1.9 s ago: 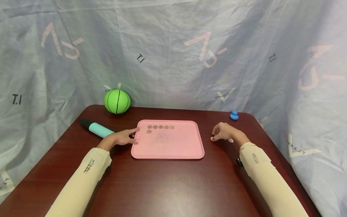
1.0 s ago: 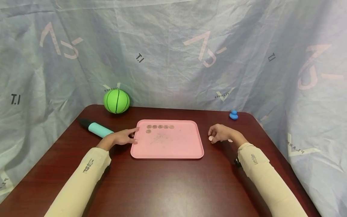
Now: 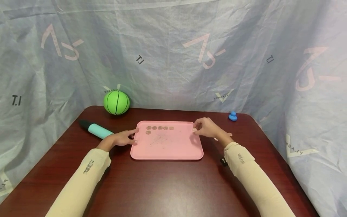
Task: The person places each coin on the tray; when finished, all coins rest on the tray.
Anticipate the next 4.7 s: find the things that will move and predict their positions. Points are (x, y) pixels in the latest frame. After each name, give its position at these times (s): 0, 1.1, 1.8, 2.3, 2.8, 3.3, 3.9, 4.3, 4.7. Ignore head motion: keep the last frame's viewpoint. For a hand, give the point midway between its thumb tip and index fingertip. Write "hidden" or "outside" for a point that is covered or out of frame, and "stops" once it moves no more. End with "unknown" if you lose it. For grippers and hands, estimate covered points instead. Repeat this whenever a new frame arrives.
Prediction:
small copper coin: (195, 131) (159, 135) (154, 133) stops
right hand: (196, 131) (161, 133) (156, 133) (156, 133) (156, 133) (161, 131) (182, 130) (202, 132) (216, 136)

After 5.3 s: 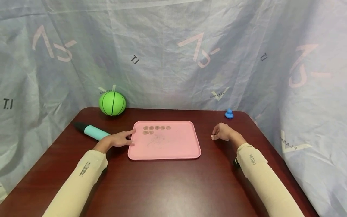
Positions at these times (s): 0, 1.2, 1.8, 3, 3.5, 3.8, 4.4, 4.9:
small copper coin: (214, 137) (215, 138) (216, 138) (198, 132) (182, 128) (173, 129) (161, 134) (158, 133)
right hand: (214, 137) (216, 137) (218, 139) (199, 134) (183, 130) (175, 129) (162, 133) (160, 133)

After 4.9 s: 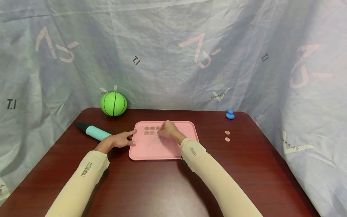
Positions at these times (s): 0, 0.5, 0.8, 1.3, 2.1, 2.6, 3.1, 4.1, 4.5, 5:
small copper coin: (227, 139) (227, 139) (227, 139) (227, 139) (227, 139) (226, 139) (227, 139) (226, 139) (217, 136) (195, 133)
right hand: (161, 133) (160, 133) (161, 134) (185, 131) (227, 137) (228, 139) (228, 139) (228, 140) (220, 138) (196, 134)

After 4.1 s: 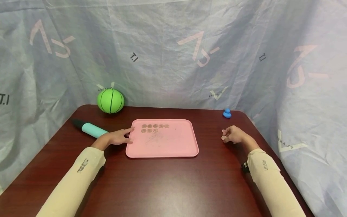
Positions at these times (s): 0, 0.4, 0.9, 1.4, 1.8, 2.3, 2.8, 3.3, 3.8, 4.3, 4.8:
small copper coin: (223, 137) (215, 135) (192, 132) (173, 131) (164, 132) (161, 131) stops
right hand: (225, 139) (217, 136) (194, 133) (174, 131) (166, 130) (163, 131) (163, 131) (178, 125) (210, 127) (227, 130) (226, 132)

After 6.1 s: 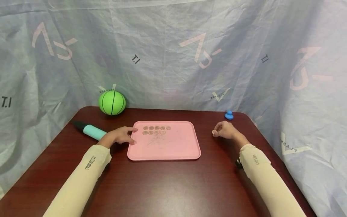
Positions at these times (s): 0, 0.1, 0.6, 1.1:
small copper coin: (214, 132) (211, 131) (193, 129) (171, 131)
right hand: (216, 133) (213, 132) (193, 130) (174, 131)

